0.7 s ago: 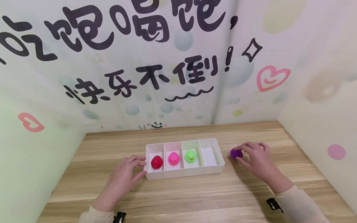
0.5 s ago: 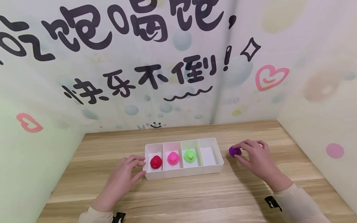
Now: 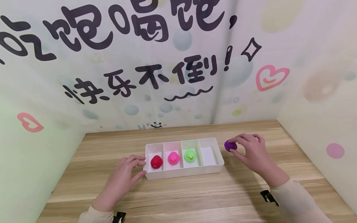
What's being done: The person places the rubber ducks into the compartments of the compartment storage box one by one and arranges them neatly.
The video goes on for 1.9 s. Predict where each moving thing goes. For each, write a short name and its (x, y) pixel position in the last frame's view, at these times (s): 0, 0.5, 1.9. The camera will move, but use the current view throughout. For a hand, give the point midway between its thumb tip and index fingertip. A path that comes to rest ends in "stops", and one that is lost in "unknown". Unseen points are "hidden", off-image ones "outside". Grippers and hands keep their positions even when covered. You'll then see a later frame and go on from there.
purple rubber duck: (230, 146) (221, 142) (208, 153)
right hand: (229, 147) (221, 144) (208, 155)

